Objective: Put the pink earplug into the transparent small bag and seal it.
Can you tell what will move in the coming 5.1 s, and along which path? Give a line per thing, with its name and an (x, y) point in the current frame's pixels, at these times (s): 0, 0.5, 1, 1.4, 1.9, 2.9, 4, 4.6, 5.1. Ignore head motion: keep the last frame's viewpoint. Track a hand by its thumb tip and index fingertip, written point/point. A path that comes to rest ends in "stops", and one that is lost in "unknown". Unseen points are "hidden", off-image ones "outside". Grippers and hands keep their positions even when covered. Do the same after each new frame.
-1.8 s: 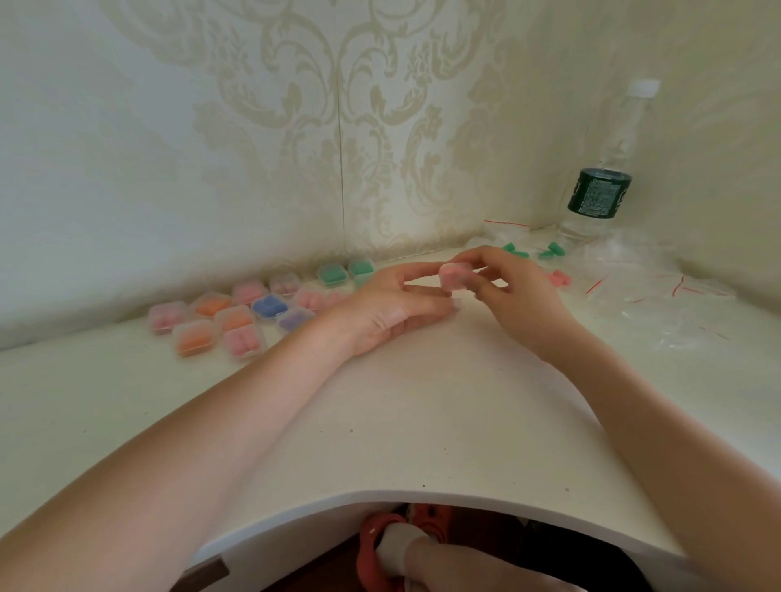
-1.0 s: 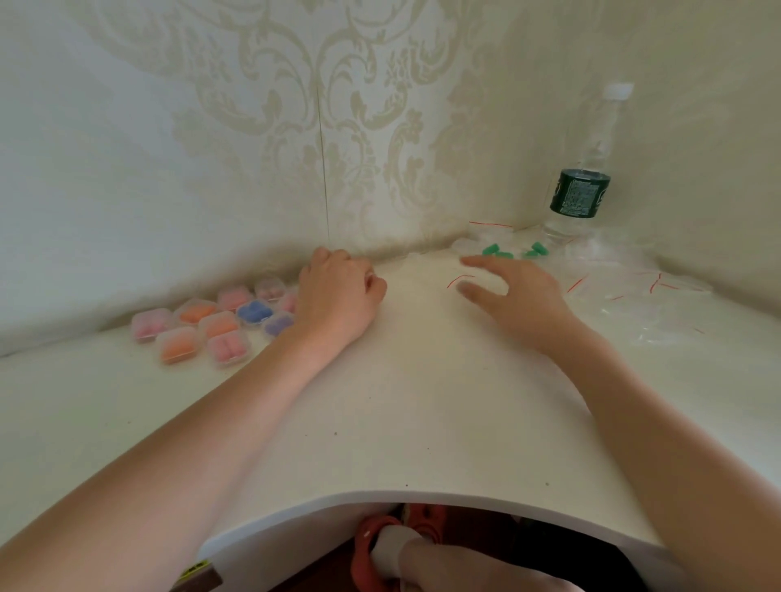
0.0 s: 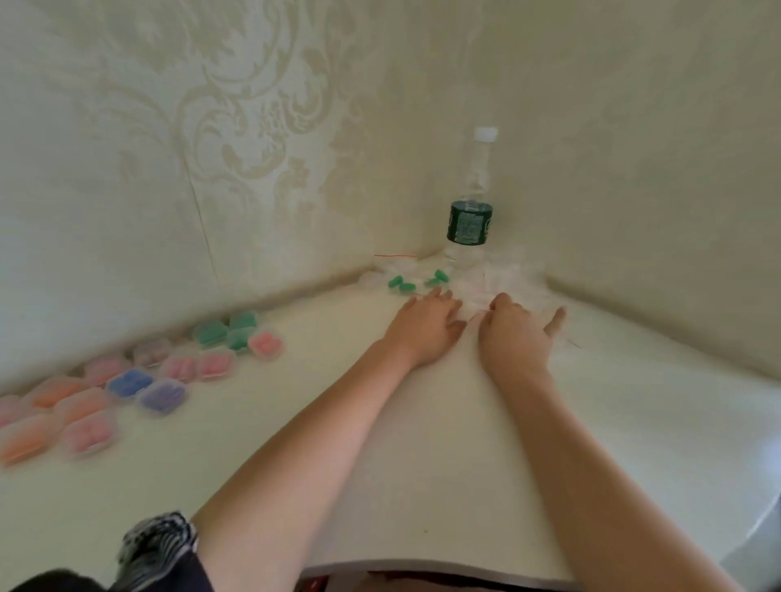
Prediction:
clear zip bag for pink earplugs: (420, 316) (409, 322) (356, 351) (337, 329) (328, 316) (325, 324) (336, 302) (333, 305) (334, 310)
pair of pink earplugs: (422, 318) (411, 326) (353, 354) (331, 329) (322, 326) hidden hidden (321, 306) (323, 312)
left hand: (461, 319)/(455, 307) (425, 337)/(419, 326) (372, 358)/(367, 321) (320, 308)/(331, 318) (270, 274)/(268, 287) (324, 308)/(329, 325) (331, 299)/(322, 315) (312, 301)/(313, 305) (301, 300)/(301, 303)
right hand: (500, 319)/(495, 315) (467, 301)/(455, 289) (397, 338)/(378, 327) (355, 318)/(352, 320) (359, 292)/(360, 296) (326, 299)/(331, 321) (357, 317)/(341, 312) (331, 302)/(313, 291) (321, 315)/(326, 309)

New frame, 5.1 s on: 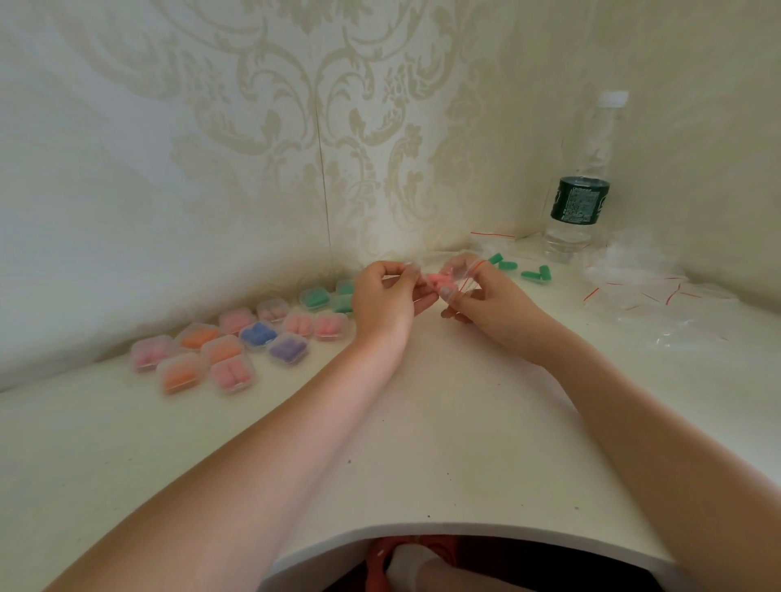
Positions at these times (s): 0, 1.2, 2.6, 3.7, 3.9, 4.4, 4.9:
clear zip bag for pink earplugs: (447, 280) (442, 271) (446, 273) (520, 297) stops
pair of pink earplugs: (439, 280) (431, 272) (477, 235) (498, 259) (497, 250) (449, 266) (439, 289)
small clear hinged case: hidden hidden hidden hidden (453, 251) (398, 284) (412, 303)
left hand: (412, 269)/(412, 271) (392, 268)/(396, 269) (389, 275)/(387, 271) (467, 255)/(463, 242) (469, 257)/(450, 234) (420, 292)/(402, 277) (421, 291)/(429, 290)
right hand: (433, 285)/(438, 279) (429, 268)/(436, 276) (467, 235)/(464, 246) (501, 260)/(500, 266) (498, 250)/(499, 260) (443, 265)/(441, 283) (443, 280)/(450, 305)

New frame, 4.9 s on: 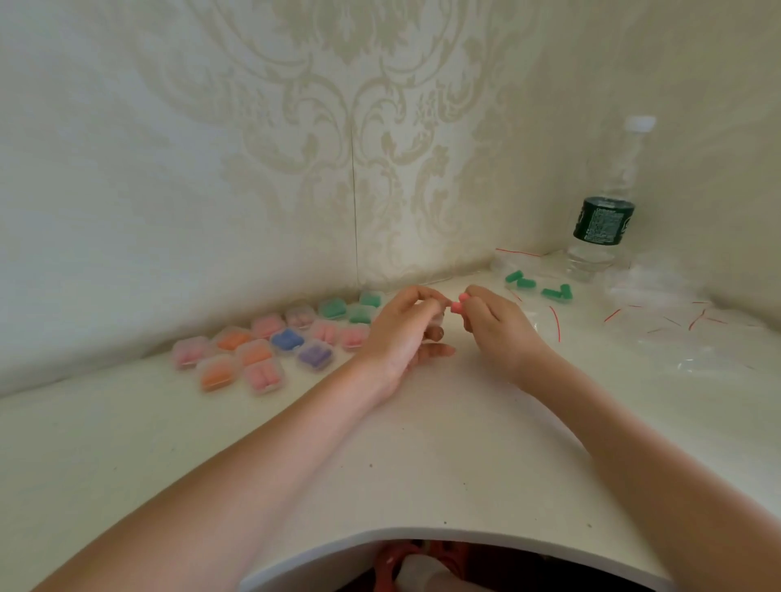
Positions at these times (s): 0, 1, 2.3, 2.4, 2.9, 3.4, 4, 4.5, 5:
pair of pink earplugs: (460, 304) (423, 332) hidden hidden (414, 341) hidden hidden (417, 339) (412, 335)
small clear hinged case: (434, 317) (435, 311) (438, 308) (441, 310) (444, 312) (451, 327) (455, 309) (421, 317) (415, 320)
left hand: (443, 306)/(450, 305) (430, 298)/(441, 307) (438, 293)/(440, 311) (442, 296)/(452, 319) (429, 293)/(445, 317) (438, 331)/(445, 322) (447, 308)/(449, 324) (414, 303)/(436, 314) (416, 304)/(433, 314)
right hand: (464, 295)/(471, 320) (430, 315)/(418, 298) (429, 320)/(433, 286) (429, 328)/(439, 294) (428, 329)/(451, 301) (489, 295)/(466, 308) (474, 294)/(453, 280) (419, 314)/(433, 317) (417, 343)/(412, 336)

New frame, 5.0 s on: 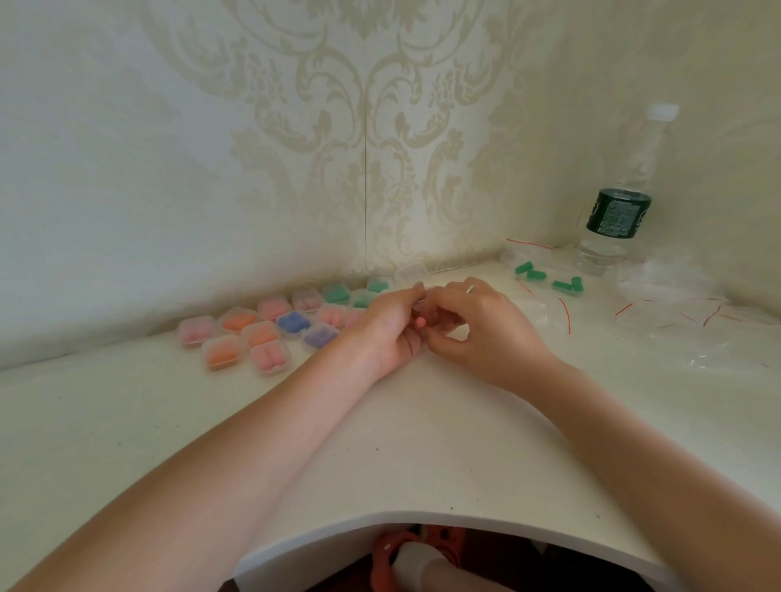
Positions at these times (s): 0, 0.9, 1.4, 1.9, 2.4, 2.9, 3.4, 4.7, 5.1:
pair of pink earplugs: (420, 322) (418, 316) (417, 313) (429, 322) (433, 325) (453, 297) (440, 308) (434, 326) (431, 327)
small clear hinged case: (423, 306) (437, 318) (432, 310) (443, 320) (435, 315) (438, 315) (435, 319) (436, 324) (432, 324)
left hand: (425, 291)/(442, 302) (448, 298)/(463, 306) (415, 286)/(449, 304) (420, 286)/(443, 300) (442, 328)/(456, 291) (437, 334)/(456, 294) (449, 311)/(463, 293) (441, 295)/(455, 294) (434, 292)/(448, 299)
right hand: (425, 330)/(421, 323) (427, 322)/(447, 325) (433, 293)/(440, 302) (413, 331)/(421, 315) (448, 297)/(442, 284) (451, 299)/(447, 282) (460, 294)/(472, 289) (433, 313)/(426, 303) (433, 323)/(418, 311)

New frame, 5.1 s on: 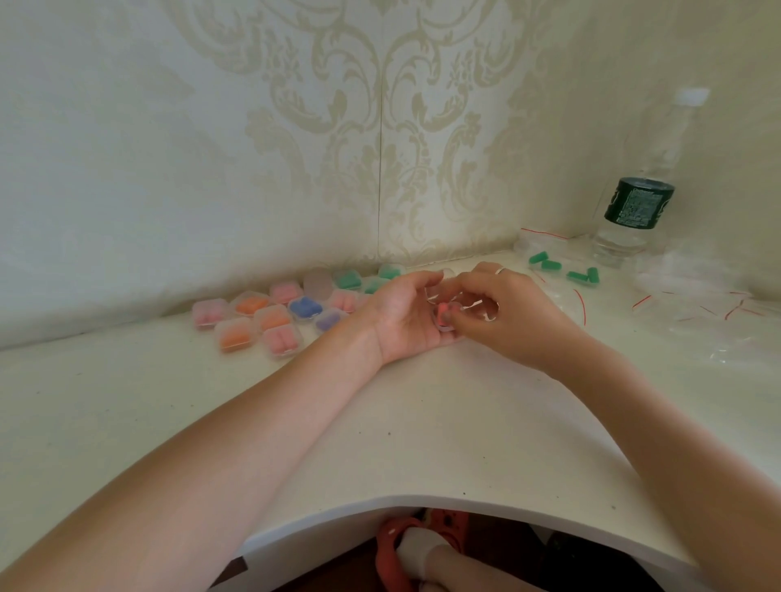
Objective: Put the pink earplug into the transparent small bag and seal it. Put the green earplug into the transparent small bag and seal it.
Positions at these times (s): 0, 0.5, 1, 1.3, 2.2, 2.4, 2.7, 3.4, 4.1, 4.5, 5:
clear zip bag for pink earplugs: (570, 304) (570, 304) (570, 304) (570, 304) (551, 300) (548, 299) (659, 254) hidden hidden hidden hidden
pair of pink earplugs: (443, 315) (446, 315) (444, 308) (452, 300) (426, 291) (420, 289) (412, 286) stops
small clear hinged case: (444, 312) (446, 311) (447, 300) (452, 299) (426, 290) (420, 289) (412, 286) stops
clear zip bag with green earplugs: (583, 277) (583, 277) (583, 277) (583, 277) (583, 277) (583, 277) (583, 277) (572, 267) (485, 275) (499, 280) (499, 277)
left hand: (447, 279)/(462, 287) (449, 292)/(471, 287) (440, 277)/(467, 276) (429, 261)/(470, 283) (412, 293)/(417, 292) (421, 292)/(421, 266) (546, 309)/(566, 278) (561, 258)/(575, 259) (471, 259)/(459, 262) (472, 256)/(469, 256) (495, 263)/(487, 270)
right hand: (446, 311)/(431, 298) (462, 278)/(439, 292) (448, 294)/(442, 261) (455, 302)/(448, 288) (543, 282)/(546, 263) (533, 301)/(524, 288) (650, 275)/(631, 254) (563, 277)/(556, 233) (496, 285)/(499, 268) (505, 250)/(524, 257) (505, 259)/(498, 262)

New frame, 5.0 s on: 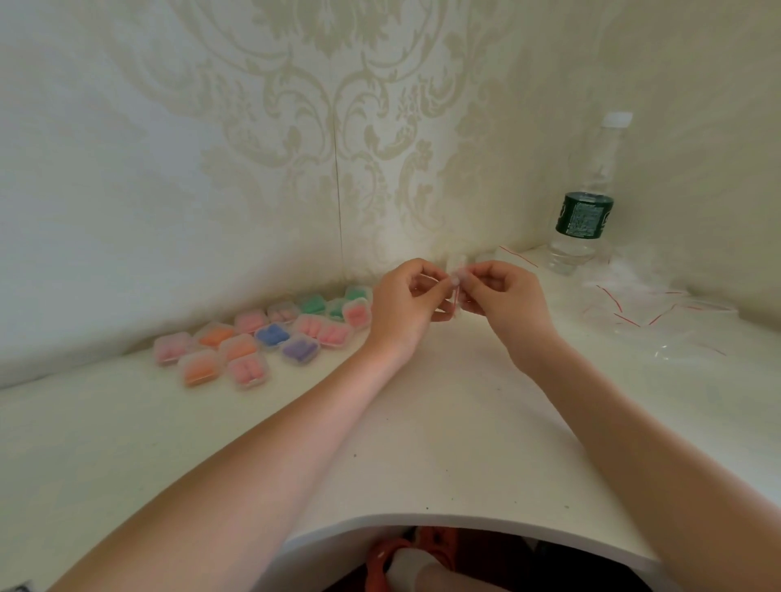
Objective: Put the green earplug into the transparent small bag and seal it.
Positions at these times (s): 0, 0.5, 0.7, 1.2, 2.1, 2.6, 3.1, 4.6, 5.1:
left hand: (453, 280)/(446, 287) (446, 278)/(450, 297) (444, 279)/(442, 301) (444, 271)/(443, 298) (438, 272)/(439, 301) (439, 272)/(439, 298) (415, 288)/(418, 291) (439, 285)/(436, 287) (445, 294)/(441, 286)
right hand: (462, 275)/(457, 278) (452, 287)/(460, 250) (454, 285)/(463, 252) (452, 285)/(453, 308) (448, 283)/(452, 304) (448, 276)/(456, 306) (467, 288)/(466, 291) (448, 284)/(442, 266) (456, 286)/(449, 274)

